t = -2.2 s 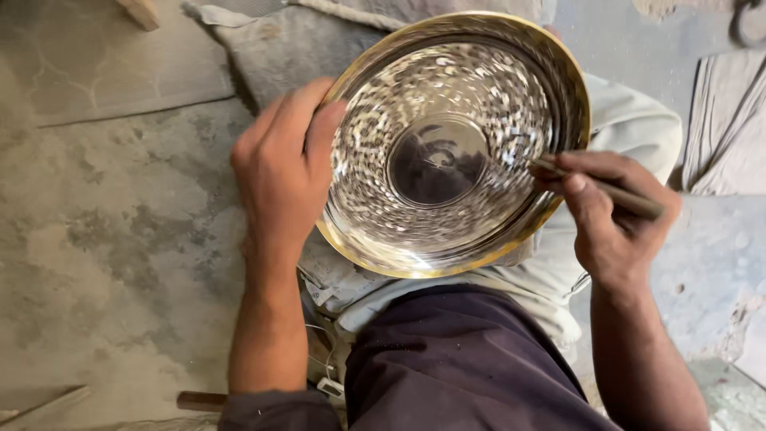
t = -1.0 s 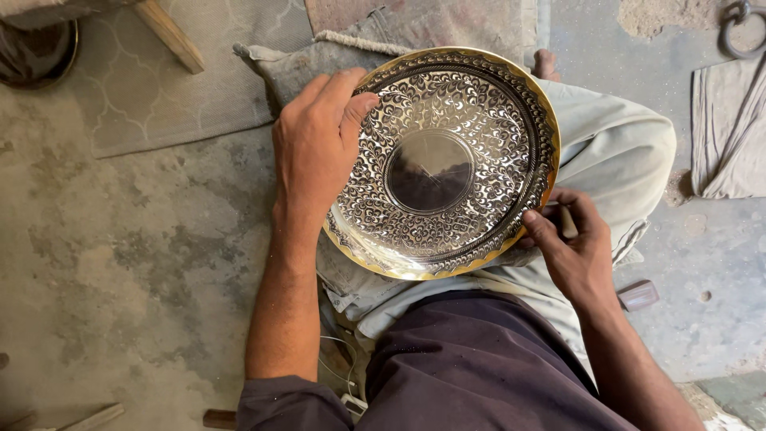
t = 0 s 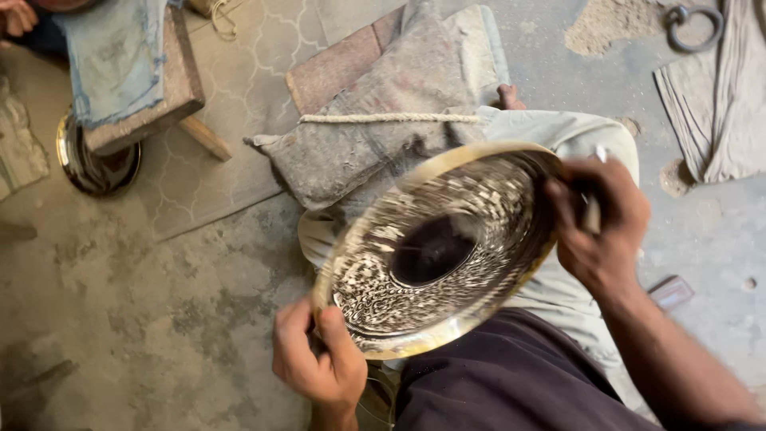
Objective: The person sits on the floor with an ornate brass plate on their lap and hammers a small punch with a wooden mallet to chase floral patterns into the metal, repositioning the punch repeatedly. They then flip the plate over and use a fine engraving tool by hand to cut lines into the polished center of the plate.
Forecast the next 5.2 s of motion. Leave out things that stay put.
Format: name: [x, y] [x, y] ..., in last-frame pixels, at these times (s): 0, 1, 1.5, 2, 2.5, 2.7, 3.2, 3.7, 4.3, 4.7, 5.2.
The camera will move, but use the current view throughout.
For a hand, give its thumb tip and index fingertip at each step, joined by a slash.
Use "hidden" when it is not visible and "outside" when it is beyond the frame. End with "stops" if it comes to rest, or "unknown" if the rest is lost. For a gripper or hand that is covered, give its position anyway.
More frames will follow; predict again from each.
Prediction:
ornate engraved brass plate: [438, 250] [421, 212] [432, 264] [454, 327] [449, 240] [441, 241] [454, 241] [469, 232] [430, 212] [421, 195] [426, 196]
fine engraving tool: [594, 201] [550, 140] [573, 171] [550, 238] [557, 177] [567, 169] [562, 175] [579, 165] [556, 162] [540, 160] [520, 158]
left hand: [336, 308]/[322, 296] [382, 286]/[392, 292] [379, 300]/[386, 282] unknown
right hand: [544, 184]/[556, 169] [501, 124]/[512, 118] [511, 220]/[531, 164] [531, 271]/[527, 247] [529, 212]/[526, 193] [529, 212]/[540, 196] [535, 226]/[545, 219] [545, 222]/[552, 201] [512, 168]/[514, 166] [408, 124]/[412, 107] [529, 151]/[509, 145]

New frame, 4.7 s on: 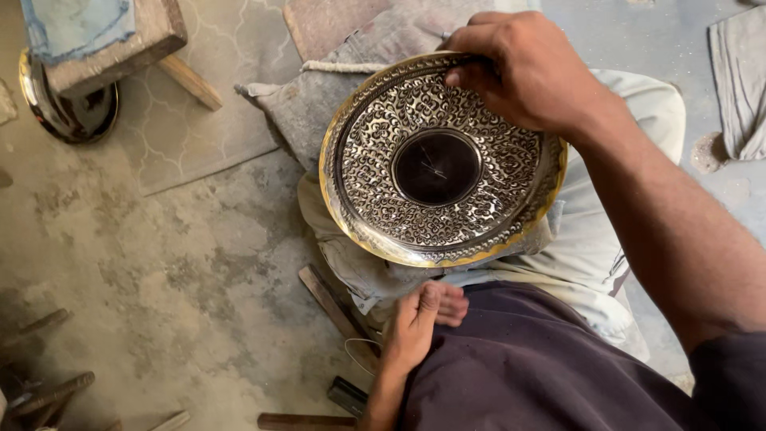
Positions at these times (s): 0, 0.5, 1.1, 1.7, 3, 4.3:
ornate engraved brass plate: [440, 162] [441, 160] [450, 165] [474, 190] [489, 199] [504, 187]
fine engraving tool: [583, 127] [561, 123] [485, 162] [545, 167] [510, 196] [574, 176]
left hand: [429, 274]/[453, 280] [347, 203]/[316, 194] [365, 233]/[355, 214] [398, 265]/[374, 244] [392, 241]/[398, 246] [404, 234]/[409, 225]
right hand: [432, 75]/[438, 53] [573, 115]/[550, 107] [456, 163]/[454, 147] [514, 165]/[525, 155] [482, 210]/[485, 196] [532, 178]/[544, 165]

